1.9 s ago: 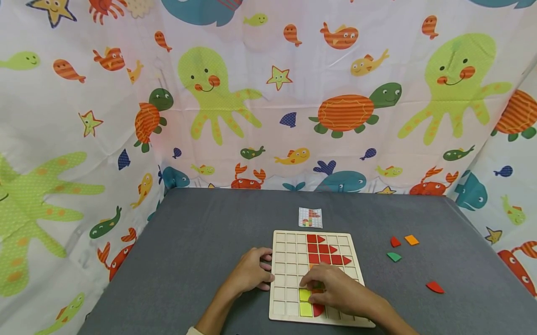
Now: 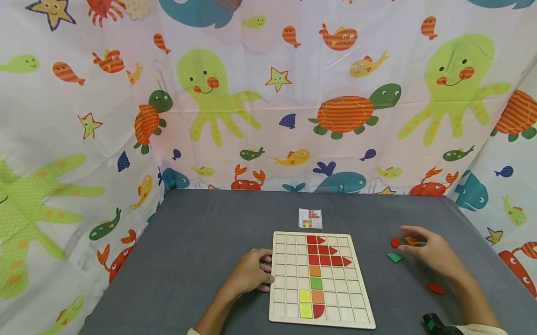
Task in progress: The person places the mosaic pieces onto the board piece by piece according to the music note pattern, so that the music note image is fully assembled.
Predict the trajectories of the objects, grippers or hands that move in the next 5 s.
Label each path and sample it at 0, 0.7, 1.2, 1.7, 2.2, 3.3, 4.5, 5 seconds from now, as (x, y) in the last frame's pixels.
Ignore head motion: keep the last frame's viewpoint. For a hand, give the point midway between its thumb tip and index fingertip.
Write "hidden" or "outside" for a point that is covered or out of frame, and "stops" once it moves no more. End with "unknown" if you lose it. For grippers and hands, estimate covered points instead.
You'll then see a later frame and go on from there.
orange square tile: (411, 241) (413, 246) (412, 248) (411, 248) (392, 243) (331, 265) (293, 292) (292, 294)
right hand: (397, 236) (411, 243) (412, 247) (411, 247) (390, 243) (330, 265) (293, 291) (292, 293)

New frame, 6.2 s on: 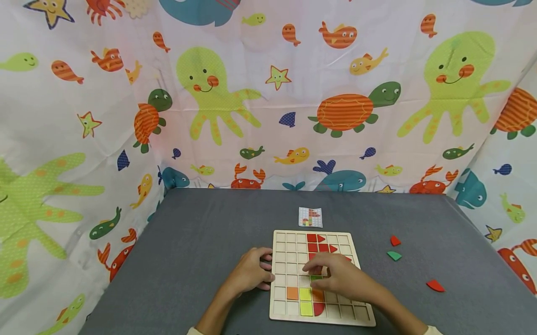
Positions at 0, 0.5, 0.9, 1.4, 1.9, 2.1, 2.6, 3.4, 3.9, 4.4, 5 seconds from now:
green quarter-circle tile: (394, 256) (394, 256) (394, 256) (394, 256) (394, 256) (393, 257) (394, 262) (392, 264) (388, 265) (361, 268) (323, 280)
right hand: (308, 276) (334, 265) (357, 257) (379, 252) (390, 255) (392, 256) (394, 258) (392, 263) (389, 266) (361, 270) (325, 282)

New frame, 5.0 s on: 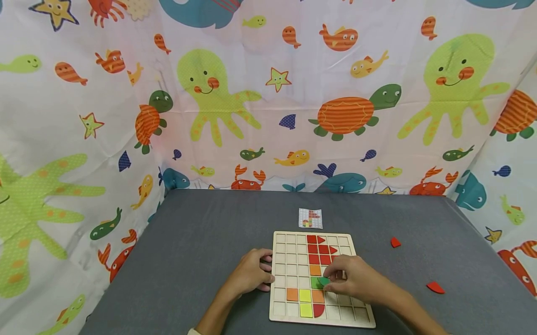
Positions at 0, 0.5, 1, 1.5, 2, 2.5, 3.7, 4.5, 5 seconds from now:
green quarter-circle tile: (323, 281) (302, 295) (293, 303) (293, 308) stops
right hand: (324, 283) (304, 296) (295, 306) (297, 308) (297, 306) (325, 283) (418, 273) (430, 284) (425, 283)

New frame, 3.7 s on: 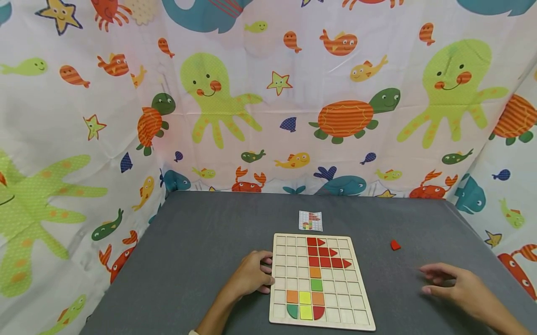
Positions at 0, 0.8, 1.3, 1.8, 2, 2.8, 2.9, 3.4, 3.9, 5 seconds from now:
red quarter-circle tile: hidden (434, 290) (433, 290) (433, 288) (430, 287) (368, 275) (358, 275) (318, 280) (305, 282) (303, 285)
right hand: (418, 276) (430, 287) (425, 286) (426, 288) (425, 287) (363, 275) (353, 276) (316, 281) (303, 282) (317, 267)

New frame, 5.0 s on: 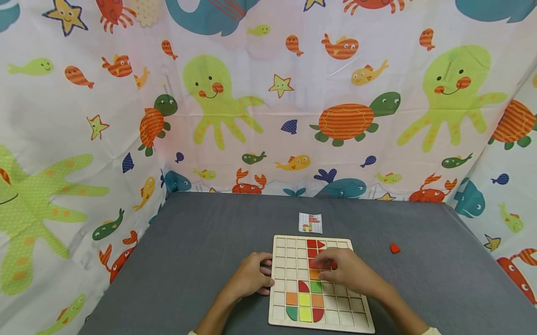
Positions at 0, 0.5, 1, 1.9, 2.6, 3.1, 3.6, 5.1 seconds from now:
red quarter-circle tile: (395, 248) (395, 248) (395, 248) (394, 252) (390, 252) (367, 249) (335, 258) (292, 285)
right hand: (317, 269) (346, 248) (373, 242) (391, 248) (388, 250) (363, 249) (335, 256) (290, 283)

